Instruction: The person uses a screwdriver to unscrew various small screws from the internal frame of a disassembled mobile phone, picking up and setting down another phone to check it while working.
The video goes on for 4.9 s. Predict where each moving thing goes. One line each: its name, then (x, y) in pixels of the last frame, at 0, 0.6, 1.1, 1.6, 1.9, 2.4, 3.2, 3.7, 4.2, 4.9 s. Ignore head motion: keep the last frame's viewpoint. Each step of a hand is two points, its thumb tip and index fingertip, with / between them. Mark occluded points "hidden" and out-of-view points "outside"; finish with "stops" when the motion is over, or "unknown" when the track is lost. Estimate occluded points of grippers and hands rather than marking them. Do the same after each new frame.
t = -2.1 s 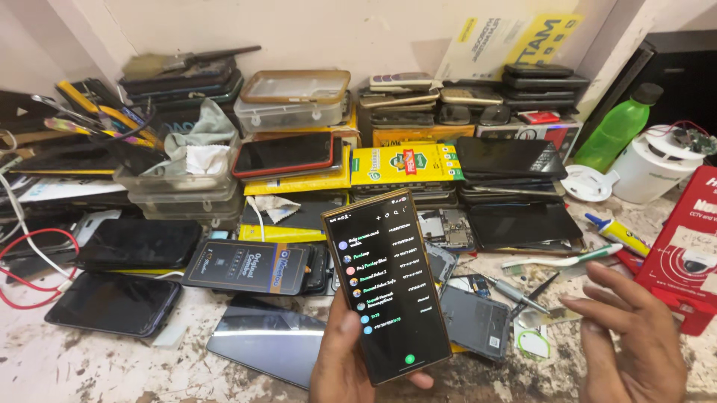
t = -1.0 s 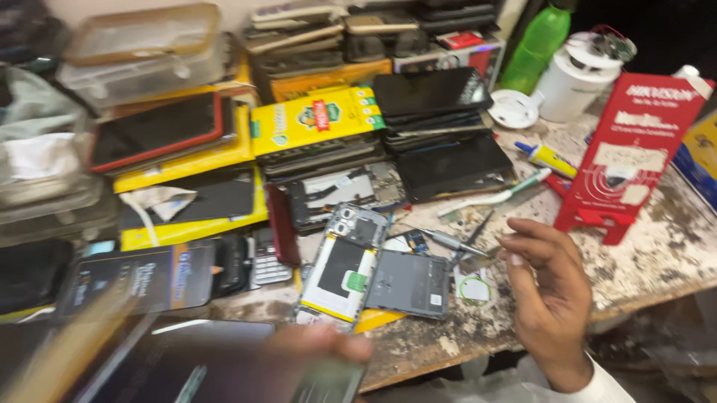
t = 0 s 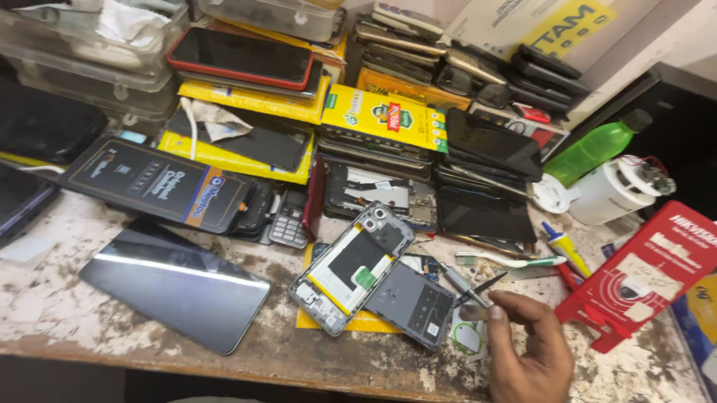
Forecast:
opened phone with exposed battery: (352, 269) (368, 253) (370, 247) (356, 227) (350, 253) (340, 289) (352, 299) (354, 297) (357, 298) (367, 299)
silver precision screwdriver: (464, 285) (460, 280) (508, 285) (530, 326) (468, 305) (433, 295) (437, 296) (435, 300) (439, 305) (448, 289)
left hand: (358, 329)/(379, 273) (377, 295)/(350, 223) (372, 293)/(353, 207) (362, 247)/(341, 196) (350, 246)/(335, 198) (338, 293)/(280, 200) (352, 292)/(356, 276) (350, 289)/(355, 287) (354, 294)/(360, 282) (349, 290)/(331, 244)
right hand: (494, 309)/(500, 296) (456, 289)/(462, 270) (518, 305)/(512, 277) (522, 329)/(524, 314) (455, 307)/(480, 286) (418, 302)/(445, 269) (430, 302)/(470, 279) (430, 303)/(466, 282) (432, 311)/(470, 293) (436, 294)/(471, 270)

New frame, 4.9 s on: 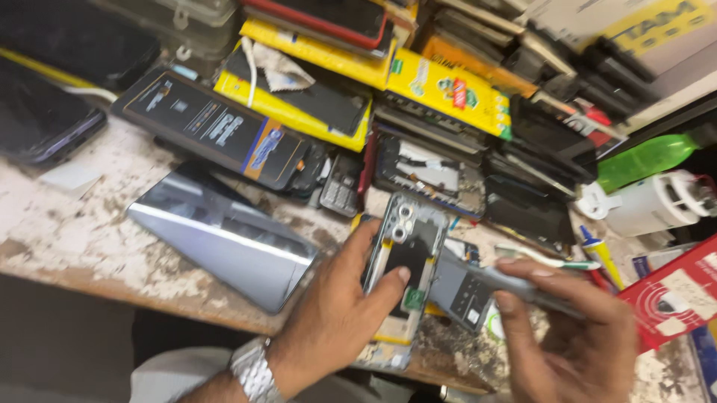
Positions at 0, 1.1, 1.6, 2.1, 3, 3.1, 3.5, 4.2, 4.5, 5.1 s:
opened phone with exposed battery: (402, 280) (378, 237) (377, 237) (377, 238) (379, 239) stops
silver precision screwdriver: (513, 287) (499, 338) (482, 335) (472, 334) (471, 327) (471, 326) (462, 322) (457, 330) (445, 326) (448, 320)
left hand: (405, 270)/(387, 220) (379, 248)/(363, 196) (380, 251)/(364, 198) (380, 250)/(362, 199) (380, 252)/(365, 201) (380, 252)/(365, 201) (381, 253)/(366, 201) (381, 260)/(369, 213) stops
right hand: (504, 290)/(553, 272) (499, 343)/(534, 331) (476, 340)/(508, 329) (468, 339)/(498, 328) (469, 335)/(503, 326) (468, 335)/(500, 325) (460, 331)/(486, 322) (457, 341)/(461, 308) (456, 348)/(454, 322) (457, 340)/(452, 317)

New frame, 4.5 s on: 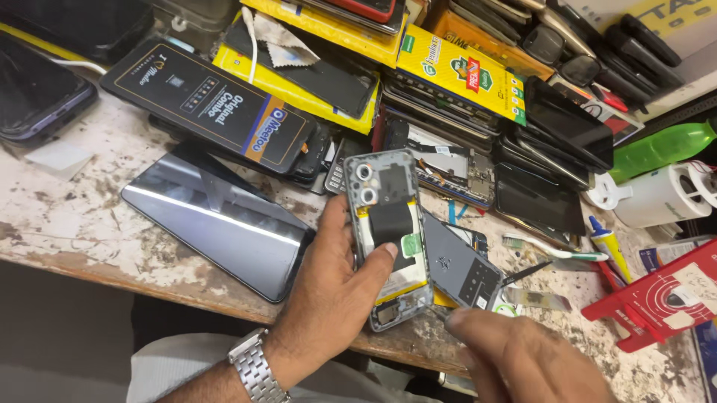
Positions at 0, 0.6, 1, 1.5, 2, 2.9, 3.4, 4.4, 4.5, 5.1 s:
opened phone with exposed battery: (388, 240) (387, 235) (387, 236) (388, 244) (395, 252) (399, 255) (397, 255) (400, 260) (400, 259) (404, 269)
silver precision screwdriver: (453, 320) (457, 314) (519, 308) (513, 277) (519, 301) (489, 299) (488, 301) (498, 294) (495, 294) (689, 180)
left hand: (391, 250)/(379, 201) (388, 248)/(376, 196) (388, 246)/(376, 191) (380, 248)/(353, 153) (415, 259)/(420, 249) (417, 266)/(420, 260) (416, 265)/(420, 260) (416, 261)/(421, 255) (416, 261)/(423, 255) (406, 273)/(424, 246)
right hand: (464, 343)/(463, 316) (465, 335)/(461, 311) (494, 311)/(518, 286) (494, 280)/(513, 264) (504, 304)/(547, 295) (480, 302)/(515, 294) (477, 305)/(510, 294) (485, 299)/(521, 288) (483, 301)/(516, 289) (667, 199)/(677, 169)

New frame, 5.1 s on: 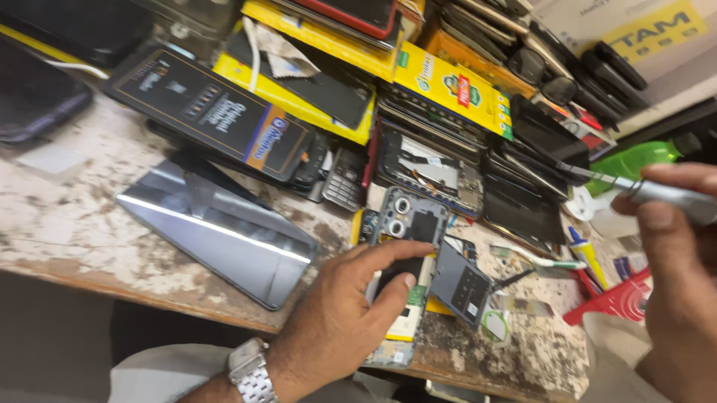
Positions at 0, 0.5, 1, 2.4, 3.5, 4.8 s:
silver precision screwdriver: (663, 196) (526, 254) (509, 248) (482, 222) (487, 222) (479, 294)
left hand: (406, 282)/(422, 255) (413, 291)/(434, 262) (414, 293)/(435, 263) (405, 283)/(423, 254) (418, 283)/(433, 253) (406, 281)/(417, 253)
right hand: (645, 213)/(653, 186) (515, 264)/(547, 246) (496, 254)/(523, 239) (514, 236)/(539, 240) (481, 238)/(498, 215) (471, 303)/(452, 259)

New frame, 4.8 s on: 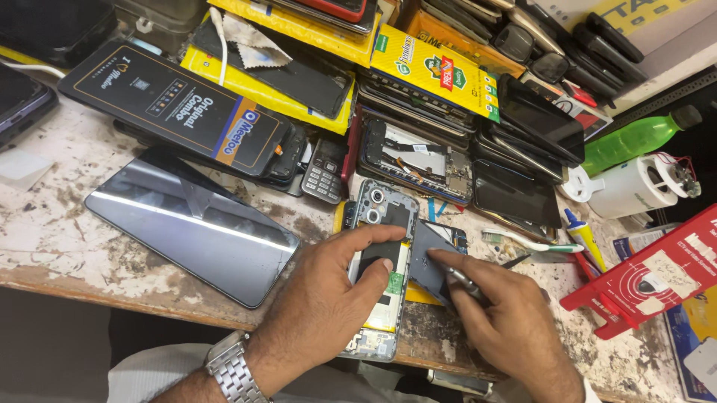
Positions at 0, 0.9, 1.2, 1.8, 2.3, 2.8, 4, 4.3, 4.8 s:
silver precision screwdriver: (463, 280) (499, 274) (472, 285) (469, 279) (516, 287) (548, 261) (483, 272) (480, 272) (479, 278)
left hand: (383, 271)/(396, 241) (390, 266)/(402, 241) (389, 266)/(401, 237) (386, 266)/(397, 239) (387, 269)/(396, 247) (386, 262)/(399, 234) (395, 268)/(402, 255) (395, 261)/(397, 258) (392, 259)/(395, 258)
right hand: (455, 289)/(434, 246) (476, 270)/(467, 243) (456, 289)/(436, 258) (455, 282)/(436, 256) (488, 286)/(487, 277) (582, 241)/(558, 239) (478, 277)/(520, 265) (477, 277)/(518, 264) (474, 283)/(514, 270)

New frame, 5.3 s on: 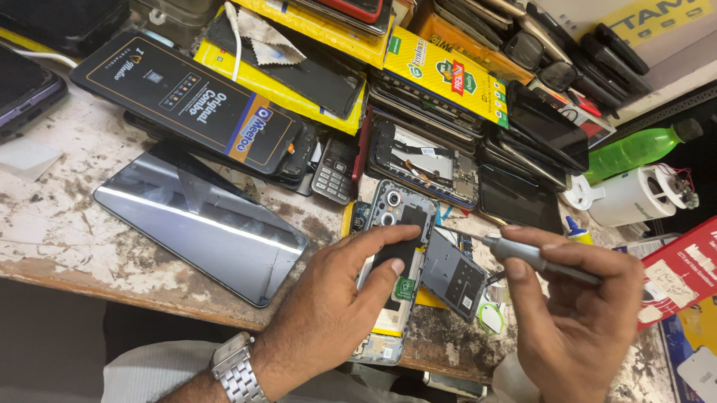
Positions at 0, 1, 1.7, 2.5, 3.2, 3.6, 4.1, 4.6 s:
opened phone with exposed battery: (391, 272) (395, 275) (395, 274) (390, 277) (384, 268) (372, 252) (373, 254) (381, 261)
silver precision screwdriver: (520, 252) (492, 239) (493, 230) (483, 226) (483, 215) (481, 259) (493, 267) (478, 270)
left hand: (404, 262)/(418, 230) (399, 275)/(417, 248) (398, 272)/(416, 245) (393, 272)/(410, 247) (380, 270)/(396, 247) (374, 244)/(390, 213) (390, 247)/(399, 227) (400, 256)/(403, 251)
right hand: (517, 260)/(563, 248) (488, 256)/(510, 242) (501, 246)/(517, 216) (484, 241)/(502, 221) (475, 225)/(491, 210) (464, 262)/(479, 248) (484, 268)/(501, 254) (468, 276)/(485, 257)

